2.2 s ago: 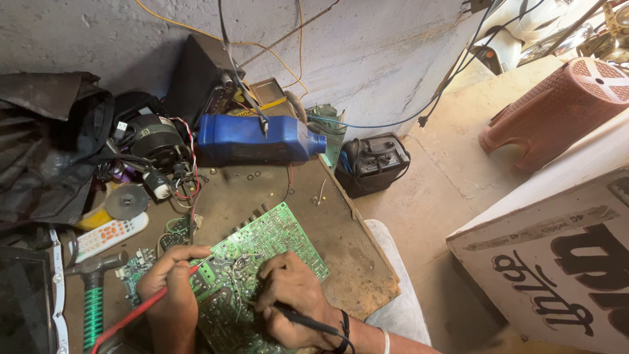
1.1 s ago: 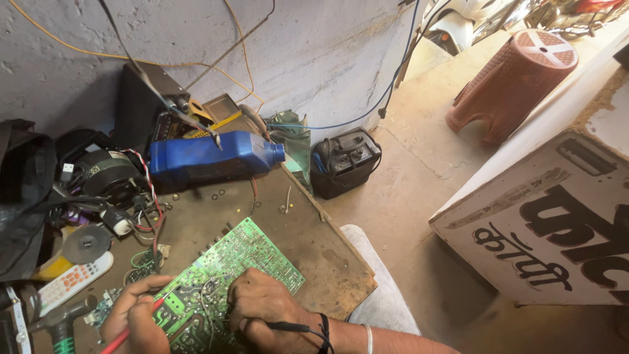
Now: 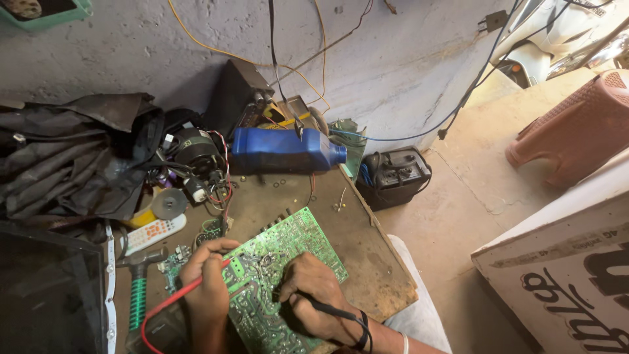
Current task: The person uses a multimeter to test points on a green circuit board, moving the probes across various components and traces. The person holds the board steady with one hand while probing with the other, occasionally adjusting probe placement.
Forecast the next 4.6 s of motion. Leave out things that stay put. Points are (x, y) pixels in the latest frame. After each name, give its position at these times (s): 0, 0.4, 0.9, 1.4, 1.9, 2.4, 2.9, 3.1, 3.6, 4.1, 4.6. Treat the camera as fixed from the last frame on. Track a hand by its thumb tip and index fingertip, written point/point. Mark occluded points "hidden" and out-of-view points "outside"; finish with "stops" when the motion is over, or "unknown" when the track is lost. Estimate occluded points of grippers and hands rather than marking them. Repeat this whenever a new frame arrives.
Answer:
red multimeter probe: (197, 283) (195, 281) (196, 276) (195, 275) (200, 274) (195, 275) (191, 276) (192, 272) stops
black multimeter probe: (324, 307) (327, 308) (327, 302) (330, 296) (301, 305) (294, 303) (297, 301) (298, 297) (299, 302) stops
left hand: (216, 259)/(234, 248) (213, 260)/(230, 245) (213, 255)/(229, 240) (215, 255)/(229, 239) (222, 251)/(240, 244) (216, 251)/(232, 244) (215, 249)/(232, 243) (218, 244)/(233, 238) (225, 241)/(238, 236) stops
right hand: (297, 299)/(287, 297) (291, 303)/(302, 299) (298, 290)/(292, 290) (298, 287)/(288, 285) (270, 302)/(264, 298) (263, 303)/(259, 294) (265, 297)/(260, 285) (264, 291)/(262, 281) (266, 292)/(263, 280) (266, 300)/(262, 288) (267, 297)/(264, 287)

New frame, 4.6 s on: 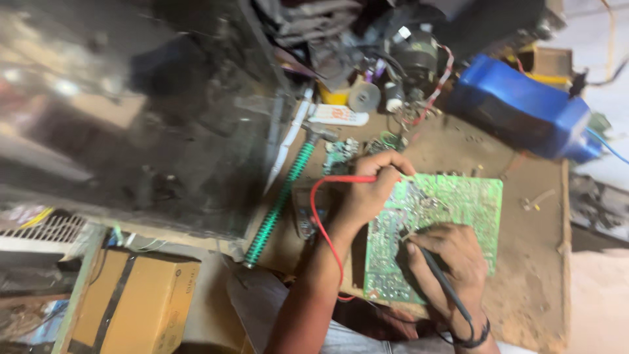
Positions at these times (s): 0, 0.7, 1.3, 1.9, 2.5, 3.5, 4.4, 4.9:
black multimeter probe: (442, 278) (433, 267) (428, 263) (425, 271) (426, 264) (432, 271) stops
right hand: (409, 246)/(414, 237) (401, 238)/(406, 228) (397, 235)/(405, 225) (392, 243)/(396, 232) (394, 239)/(399, 228) (394, 242)/(397, 233) stops

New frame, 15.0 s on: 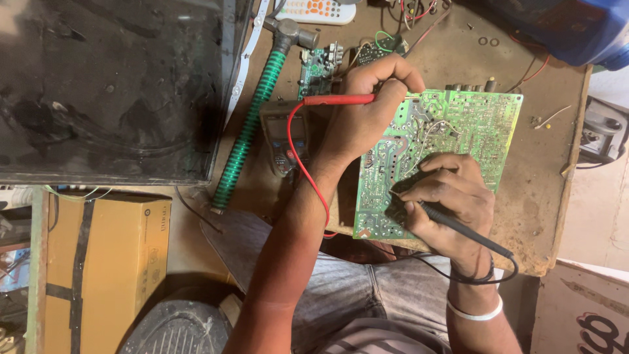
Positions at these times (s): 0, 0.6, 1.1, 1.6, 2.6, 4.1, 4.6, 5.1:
black multimeter probe: (459, 227) (460, 227) (459, 227) (457, 227) (455, 227) (456, 223) (457, 201) (457, 198)
right hand: (405, 203)/(409, 195) (406, 202)/(410, 195) (402, 206)/(405, 198) (402, 204)/(406, 196) (400, 202)/(405, 194) (402, 201)/(406, 193) (402, 183)/(402, 176) (401, 178)/(399, 173)

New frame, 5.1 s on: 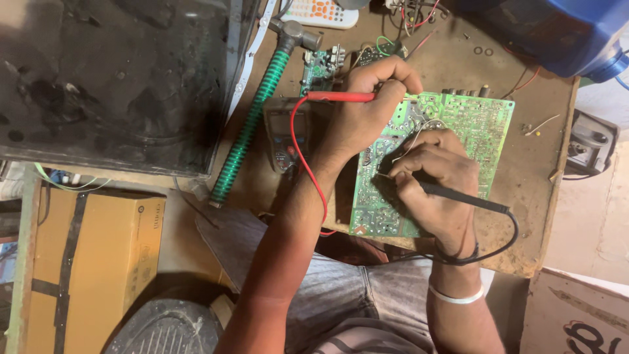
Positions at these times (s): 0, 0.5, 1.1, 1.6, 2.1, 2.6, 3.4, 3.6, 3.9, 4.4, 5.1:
black multimeter probe: (452, 195) (447, 188) (457, 197) (456, 207) (456, 221) (447, 219) stops
right hand: (399, 175)/(397, 170) (404, 174)/(404, 171) (407, 167)/(412, 159) (405, 181)/(405, 175) (406, 193)/(403, 186) (397, 187)/(398, 184) (397, 187)/(398, 184) (396, 188)/(397, 185) stops

